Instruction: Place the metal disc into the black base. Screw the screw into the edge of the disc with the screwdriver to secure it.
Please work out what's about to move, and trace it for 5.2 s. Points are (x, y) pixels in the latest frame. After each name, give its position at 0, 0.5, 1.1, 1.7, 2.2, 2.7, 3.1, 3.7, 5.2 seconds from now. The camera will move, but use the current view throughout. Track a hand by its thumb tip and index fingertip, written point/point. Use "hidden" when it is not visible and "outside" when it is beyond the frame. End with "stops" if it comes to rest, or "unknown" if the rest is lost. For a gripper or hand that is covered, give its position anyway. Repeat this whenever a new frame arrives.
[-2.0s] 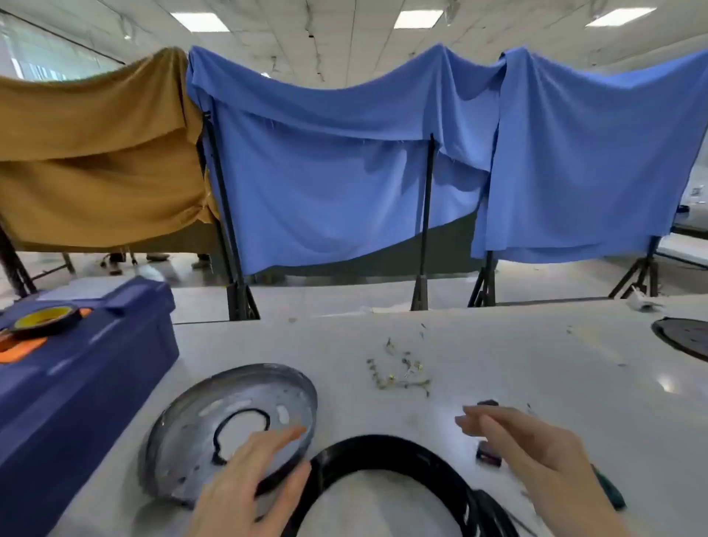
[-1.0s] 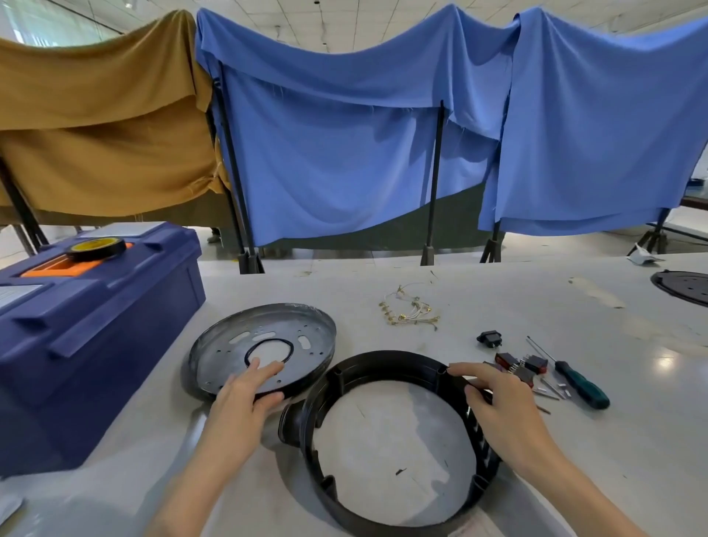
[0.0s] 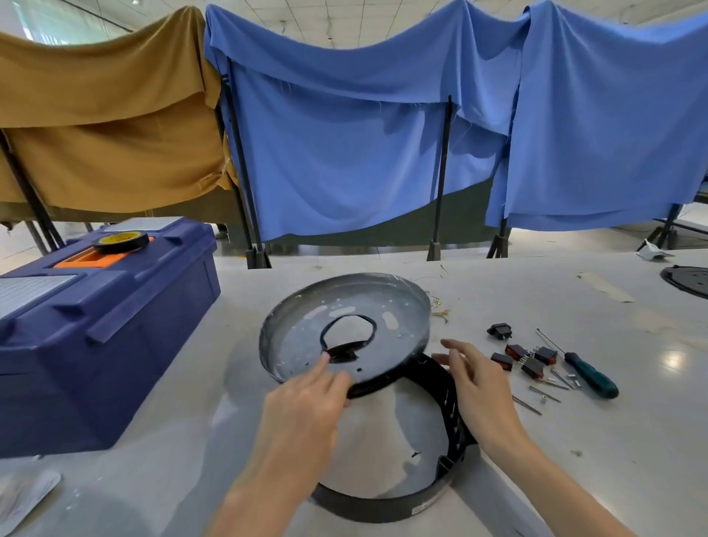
round perforated metal disc: (345, 333) (360, 374) (358, 397) (361, 399) (348, 387) (344, 374) stops
black plastic ring base: (376, 432) (365, 433) (358, 433) (358, 433) (358, 433) (358, 433) (358, 433) (358, 433) (351, 409)
green-handled screwdriver: (579, 365) (579, 365) (579, 365) (579, 365) (579, 365) (579, 365) (572, 361) (593, 354) (468, 394)
left hand: (322, 423)/(339, 406) (341, 500)/(364, 485) (399, 529)/(402, 506) (405, 505)/(416, 426) (387, 474)/(397, 409) (390, 448)/(394, 387) (397, 438)/(400, 384) (399, 438)/(402, 384) (398, 454)/(402, 374)
right hand: (453, 351)/(437, 340) (453, 336)/(431, 354) (444, 372)/(432, 367) (441, 366)/(428, 378) (426, 356)/(415, 373) (455, 348)/(442, 340) (567, 371)/(563, 356) (597, 356)/(604, 346) (432, 404)/(436, 405)

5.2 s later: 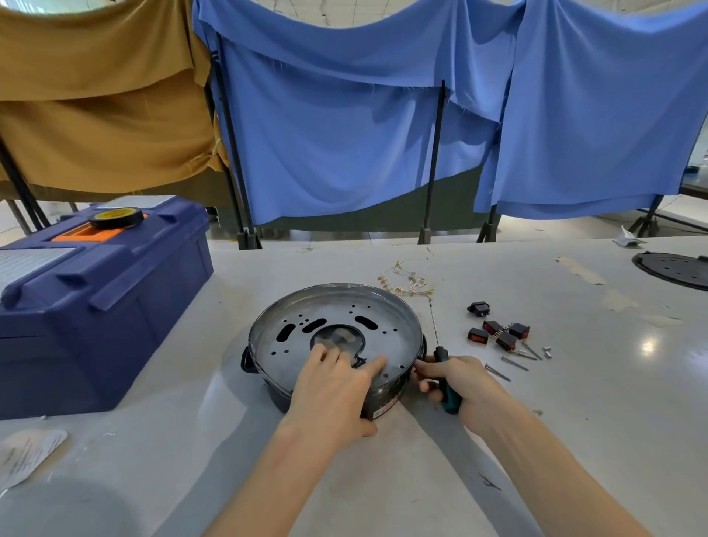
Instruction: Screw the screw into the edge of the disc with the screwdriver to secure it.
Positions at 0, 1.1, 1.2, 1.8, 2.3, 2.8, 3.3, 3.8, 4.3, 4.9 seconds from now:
round perforated metal disc: (335, 343) (326, 332) (325, 330) (321, 285) (315, 280) (316, 278) (319, 279) (320, 281) (327, 285) (339, 287)
black plastic ring base: (335, 365) (348, 353) (348, 351) (349, 296) (358, 289) (351, 280) (353, 273) (353, 277) (361, 287) (376, 298)
green-handled screwdriver: (442, 360) (451, 336) (451, 335) (442, 332) (442, 289) (428, 271) (428, 266) (428, 265) (422, 284) (455, 311)
left hand: (379, 413)/(384, 343) (368, 408)/(371, 382) (367, 405)/(372, 373) (379, 317)/(356, 266) (381, 277)/(349, 253) (386, 273)/(357, 256) (403, 275)/(365, 258) (396, 275)/(363, 259) (392, 273)/(366, 252) (429, 287)/(386, 256)
right hand: (412, 371)/(415, 371) (410, 338)/(411, 338) (411, 338)/(410, 338) (405, 329)/(405, 334) (409, 278)/(406, 288) (387, 271)/(389, 270) (386, 261)/(391, 263) (388, 263)/(393, 267) (392, 262)/(388, 269) (411, 283)/(415, 283)

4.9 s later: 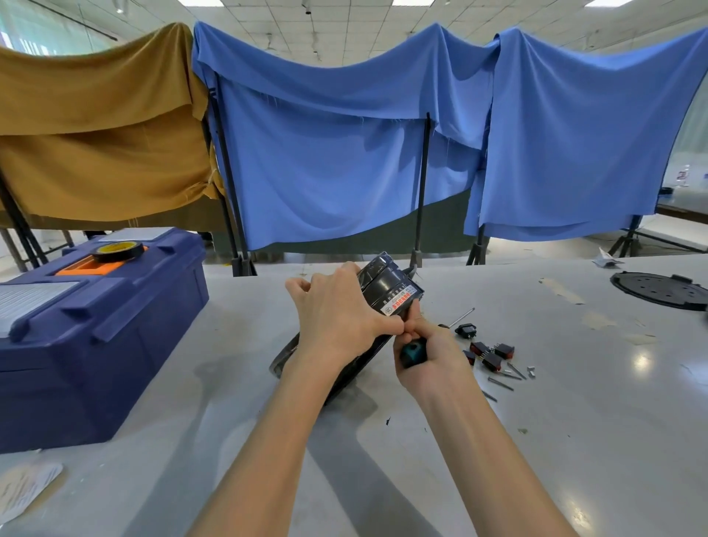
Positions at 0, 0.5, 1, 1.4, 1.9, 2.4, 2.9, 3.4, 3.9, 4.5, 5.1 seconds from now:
round perforated metal disc: (330, 316) (335, 329) (342, 331) (376, 343) (357, 347) (353, 359) (348, 368) (344, 370) stops
black plastic ring base: (354, 334) (354, 357) (355, 374) (352, 383) (346, 380) (350, 387) (352, 382) (350, 381) (350, 385) (350, 380) (350, 379)
green-handled screwdriver: (434, 338) (456, 358) (456, 394) (456, 398) (453, 392) stops
left hand: (413, 315)/(373, 286) (430, 352)/(386, 319) (388, 334)/(380, 347) (398, 400)/(407, 392) (413, 400)/(422, 380) (420, 410)/(420, 385) (417, 413)/(417, 375) (410, 373)/(434, 396) (419, 382)/(368, 366) (418, 345)/(375, 352) (429, 359)/(393, 355)
right hand: (397, 310)/(400, 310) (419, 333)/(425, 340) (420, 378)/(419, 370) (420, 392)/(422, 381) (419, 390)/(418, 389) (424, 402)/(428, 395) (423, 391)/(423, 390) (424, 386)/(425, 391) (423, 388)/(426, 392) (420, 392)/(427, 399) (419, 389)/(421, 398)

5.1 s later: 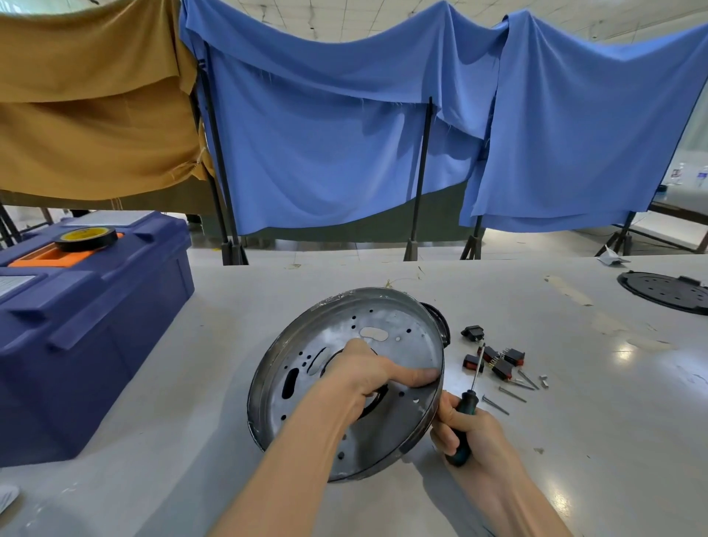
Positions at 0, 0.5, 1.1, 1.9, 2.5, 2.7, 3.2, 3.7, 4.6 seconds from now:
round perforated metal disc: (346, 381) (341, 380) (304, 405) (304, 407) (304, 410) (304, 411) (309, 410) (308, 421) (292, 408)
black plastic ring base: (353, 389) (343, 388) (304, 423) (303, 430) (303, 430) (303, 430) (303, 430) (303, 430) (302, 417)
green-handled screwdriver: (469, 405) (464, 404) (428, 416) (437, 410) (455, 393) (478, 384) (429, 409) (419, 409) (430, 412)
left hand: (445, 372)/(400, 362) (433, 365)/(381, 352) (400, 394)/(348, 373) (399, 399)/(344, 383) (394, 403)/(337, 381) (393, 405)/(341, 384) (397, 403)/(339, 388) (407, 499)/(383, 418) (321, 507)/(347, 447)
right hand: (430, 402)/(434, 414) (424, 408)/(420, 404) (405, 430)/(395, 429) (417, 453)/(391, 447) (425, 423)/(418, 412) (443, 402)/(440, 393) (406, 456)/(408, 444) (401, 443)/(404, 446) (415, 438)/(421, 451)

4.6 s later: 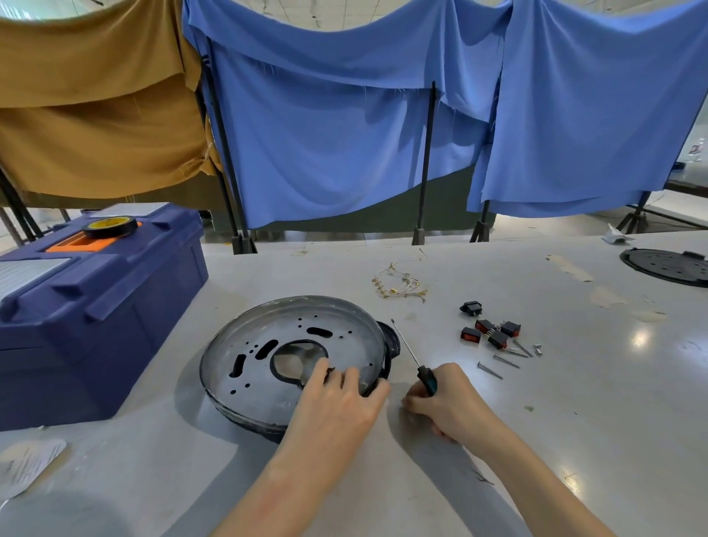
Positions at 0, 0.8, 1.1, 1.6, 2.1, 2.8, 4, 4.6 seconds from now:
round perforated metal disc: (294, 362) (297, 335) (298, 332) (295, 326) stops
black plastic ring base: (308, 382) (305, 380) (305, 380) (302, 381) (300, 361) (301, 363) (309, 366) (309, 374)
green-handled screwdriver: (426, 378) (434, 369) (439, 369) (444, 367) (430, 373) (414, 380) (423, 395) (434, 390)
small silver screw: hidden (404, 386) (405, 384) (402, 389) (388, 383) hidden hidden hidden
left hand: (327, 459)/(348, 407) (366, 428)/(357, 400) (368, 411)/(367, 390) (365, 420)/(361, 405) (376, 406)/(381, 386) (386, 388)/(380, 371) (395, 402)/(390, 382) (384, 376)/(385, 359)
right hand: (412, 400)/(418, 412) (409, 386)/(412, 398) (409, 384)/(410, 397) (405, 390)/(411, 388) (394, 391)/(393, 387) (386, 402)/(377, 386) (382, 390)/(389, 386) (397, 381)/(382, 382)

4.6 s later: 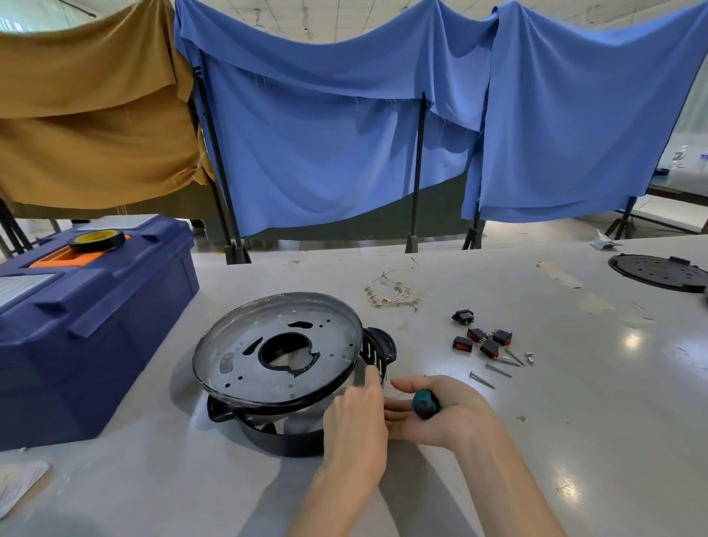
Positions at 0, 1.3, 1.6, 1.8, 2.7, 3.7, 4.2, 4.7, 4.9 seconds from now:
black plastic ring base: (301, 386) (304, 391) (302, 387) (299, 381) (291, 369) (293, 366) (293, 367) (296, 377) (299, 381)
green-handled screwdriver: (425, 402) (438, 381) (432, 390) stops
left hand: (376, 387)/(377, 370) (383, 397)/(374, 381) (378, 398)/(372, 379) (370, 391)/(366, 371) (360, 374)/(357, 357) (360, 369)/(356, 351) (360, 368)/(357, 349) (364, 393)/(360, 372) (367, 402)/(363, 382)
right hand: (388, 393)/(373, 394) (448, 395)/(445, 394) (395, 398)/(385, 398) (385, 402)/(373, 400) (381, 395)/(380, 396) (373, 409)/(359, 389) (367, 410)/(361, 389) (366, 404)/(357, 397) (372, 402)/(361, 403)

